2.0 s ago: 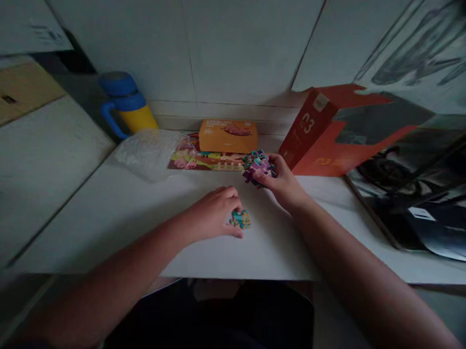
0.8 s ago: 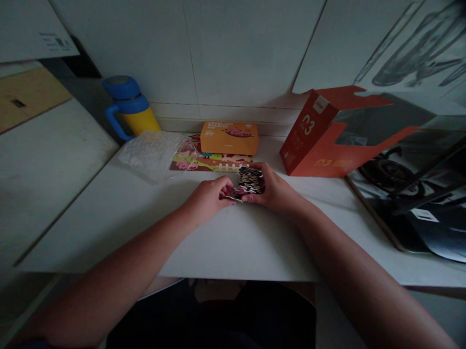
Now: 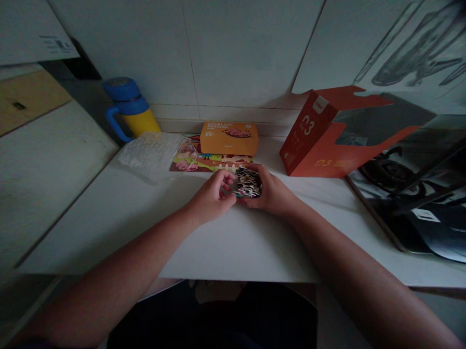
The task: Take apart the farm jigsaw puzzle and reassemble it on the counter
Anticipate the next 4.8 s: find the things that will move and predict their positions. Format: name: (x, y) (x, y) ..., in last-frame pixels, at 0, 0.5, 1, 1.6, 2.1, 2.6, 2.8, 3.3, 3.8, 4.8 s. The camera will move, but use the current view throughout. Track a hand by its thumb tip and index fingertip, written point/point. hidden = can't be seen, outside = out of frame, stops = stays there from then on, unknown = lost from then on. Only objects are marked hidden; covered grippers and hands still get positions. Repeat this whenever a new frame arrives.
stack of multicolored puzzle pieces: (248, 183) (243, 187) (245, 186) (251, 185) (248, 193) (247, 183) (245, 184) (237, 209) (238, 189) (235, 198)
clear plastic bag: (150, 156) (150, 156) (150, 156) (149, 151) (213, 168) (211, 166) (212, 165) (204, 176) (230, 177) (245, 194)
left hand: (233, 196)/(234, 181) (248, 206)/(239, 168) (238, 187)/(236, 166) (186, 165)/(185, 158) (223, 182)/(229, 184) (223, 187)/(223, 181) (233, 193)/(231, 186) (234, 192)/(238, 190) (236, 200)/(236, 193) (230, 173)/(243, 182)
right hand: (241, 202)/(246, 167) (237, 205)/(240, 165) (237, 203)/(240, 166) (245, 206)/(243, 167) (248, 220)/(237, 173) (239, 200)/(243, 168) (234, 197)/(241, 168) (232, 223)/(222, 194) (232, 201)/(235, 164) unknown

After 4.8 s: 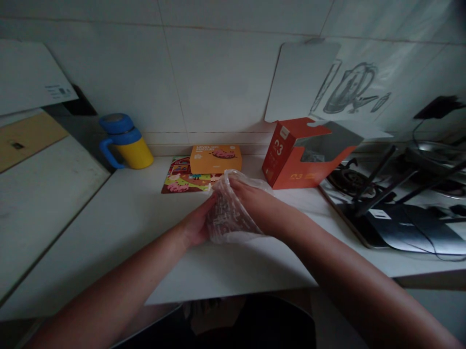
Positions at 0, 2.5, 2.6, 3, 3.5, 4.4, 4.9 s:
stack of multicolored puzzle pieces: (226, 215) (324, 148) (320, 151) stops
clear plastic bag: (233, 211) (339, 117) (335, 119) (337, 122) stops
small orange cardboard box: (216, 159) (216, 159) (216, 159) (216, 159) (216, 159) (228, 167) (222, 166)
left hand: (219, 193)/(232, 200) (222, 201)/(222, 223) (222, 201)/(221, 224) (222, 201)/(221, 224) (215, 194)/(215, 213) (194, 187)/(193, 187) (199, 195)/(198, 186)

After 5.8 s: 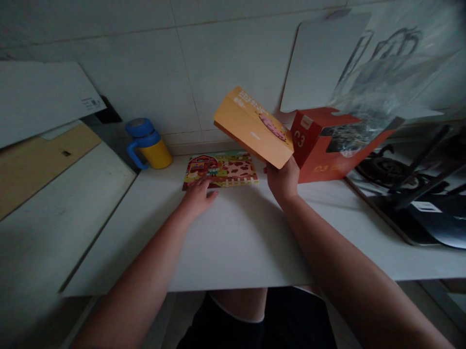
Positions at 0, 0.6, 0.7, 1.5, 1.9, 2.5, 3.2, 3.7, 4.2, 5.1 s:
small orange cardboard box: hidden (256, 129) (256, 128) (253, 130) (240, 150) (239, 154) (240, 150) (241, 159) (239, 156) (238, 156)
farm jigsaw puzzle: (221, 171) (221, 169) (221, 169) (220, 182) (211, 215) (210, 220) (222, 221) (224, 220) (224, 221) (233, 219)
bunch of pale green farm puzzle pieces: hidden hidden hidden hidden (248, 191) (249, 195) (252, 190) (253, 189) (253, 188) (261, 187)
sky and barn roof puzzle pieces: hidden hidden hidden hidden hidden (186, 188) (190, 194) (191, 193) (190, 193) (199, 192)
left hand: (216, 191)/(213, 182) (228, 167)/(224, 165) (228, 164)/(224, 163) (219, 172)/(218, 173) (216, 202)/(214, 205) (182, 214)/(173, 210) (189, 225)/(182, 217) (188, 221)/(183, 215) (189, 221)/(183, 216) (198, 201)/(191, 202)

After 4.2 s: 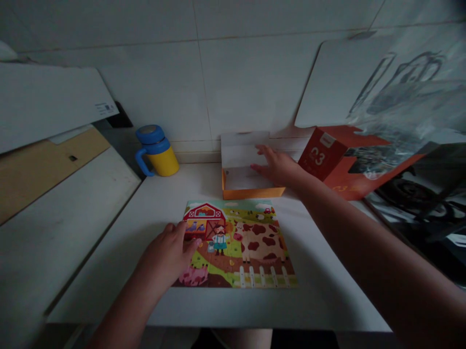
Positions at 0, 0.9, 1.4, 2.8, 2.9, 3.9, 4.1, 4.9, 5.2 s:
farm jigsaw puzzle: (234, 240) (243, 239) (247, 253) stops
bunch of pale green farm puzzle pieces: (265, 206) (274, 205) (273, 203) (270, 211) (264, 215) (264, 215) (264, 215) (253, 213) (256, 210)
sky and barn roof puzzle pieces: (197, 206) (207, 205) (205, 204) (208, 210) (207, 210) (209, 200) (210, 196) (231, 219) (233, 211)
left hand: (195, 238)/(188, 230) (206, 216)/(198, 216) (210, 219)/(205, 202) (215, 217)/(209, 211) (216, 216)/(209, 211) (219, 206)/(211, 202) (219, 202)/(211, 198) (243, 227)/(240, 221) (239, 223)/(236, 203)
right hand: (253, 168)/(258, 149) (272, 185)/(277, 191) (275, 211)/(276, 203) (267, 217)/(271, 211) (263, 221)/(267, 214) (263, 221)/(266, 213) (264, 221)/(267, 213) (247, 223)/(251, 206) (248, 217)/(253, 215)

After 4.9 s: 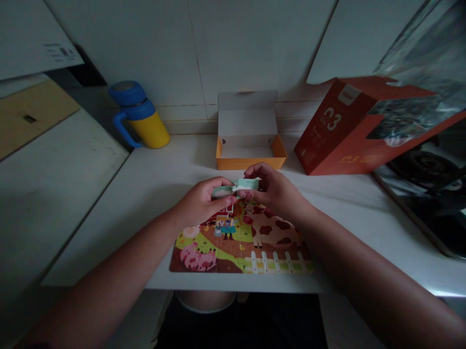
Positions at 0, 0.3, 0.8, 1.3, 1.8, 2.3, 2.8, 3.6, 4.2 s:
bunch of pale green farm puzzle pieces: (248, 184) (251, 182) (252, 182) (247, 186) (251, 180) (238, 194) (243, 192) (243, 195) (242, 190)
sky and barn roof puzzle pieces: (223, 191) (226, 183) (228, 179) (231, 186) hidden hidden hidden hidden hidden
red barn puzzle piece: hidden hidden hidden hidden hidden (210, 209) (209, 200) (212, 206) (220, 197)
left hand: (236, 199)/(234, 194) (232, 195)/(230, 175) (230, 190)/(228, 181) (234, 197)/(233, 189) (235, 204)/(233, 187) (231, 183)/(225, 176) (207, 224)/(208, 194) (217, 219)/(219, 203) (228, 207)/(233, 193)
right hand: (240, 195)/(246, 178) (242, 189)/(248, 188) (244, 188)/(249, 188) (238, 193)/(247, 189) (244, 183)/(255, 178) (232, 202)/(233, 193) (237, 197)/(238, 196) (238, 201)/(235, 197) (237, 195)/(241, 192)

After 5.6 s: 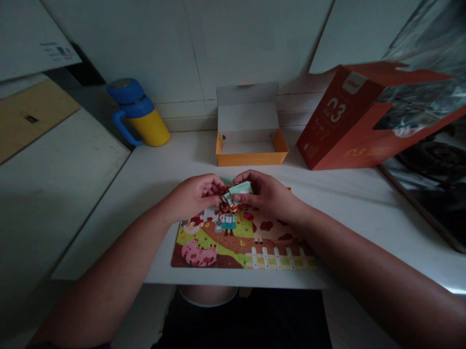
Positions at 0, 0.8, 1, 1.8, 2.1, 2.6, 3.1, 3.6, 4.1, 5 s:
bunch of pale green farm puzzle pieces: (240, 191) (241, 191) (243, 189) (243, 186) (249, 178) (252, 175) (255, 172) (246, 177) stops
barn window puzzle piece: (194, 220) (196, 214) (201, 205) (226, 191) hidden hidden hidden hidden hidden hidden
pale green sky puzzle piece: (226, 181) (226, 181) (226, 181) (226, 181) (226, 181) (227, 180) (228, 181) (237, 183) hidden hidden
red and white barn puzzle piece: hidden hidden hidden hidden (224, 195) (224, 195) (224, 195) (224, 195) (222, 195) (222, 181)
left hand: (223, 201)/(223, 193) (194, 227)/(192, 215) (202, 212)/(198, 205) (226, 201)/(229, 196) (220, 187)/(219, 177) (231, 199)/(223, 177) (228, 188)/(220, 178) (232, 189)/(229, 184) (233, 205)/(226, 188) (224, 185)/(218, 178)
right hand: (234, 198)/(235, 184) (235, 198)/(236, 191) (236, 197)/(237, 190) (237, 194)/(237, 186) (243, 182)/(244, 179) (246, 175)/(250, 174) (248, 171)/(253, 172) (245, 176)/(245, 176) (244, 183)/(245, 176) (242, 183)/(243, 178)

